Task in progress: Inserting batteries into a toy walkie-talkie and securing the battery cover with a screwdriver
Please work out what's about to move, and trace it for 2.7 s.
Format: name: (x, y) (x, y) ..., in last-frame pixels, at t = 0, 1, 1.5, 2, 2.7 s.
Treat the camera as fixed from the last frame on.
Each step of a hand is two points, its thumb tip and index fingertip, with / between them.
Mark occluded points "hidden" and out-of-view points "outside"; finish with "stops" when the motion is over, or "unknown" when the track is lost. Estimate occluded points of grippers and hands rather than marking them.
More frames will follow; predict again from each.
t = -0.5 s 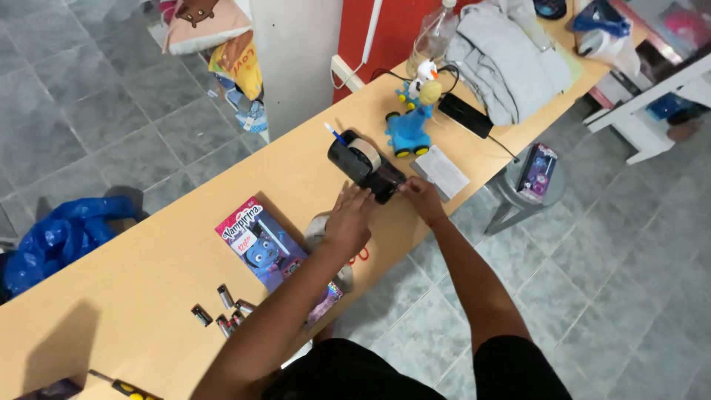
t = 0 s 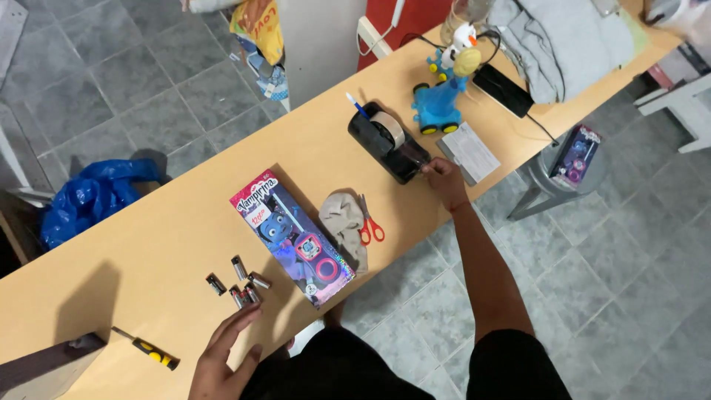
strip of clear adhesive tape: (419, 164) outside hidden hidden outside
left hand: (258, 345)/(263, 306) outside outside outside outside
right hand: (423, 166)/(428, 175) outside outside outside outside

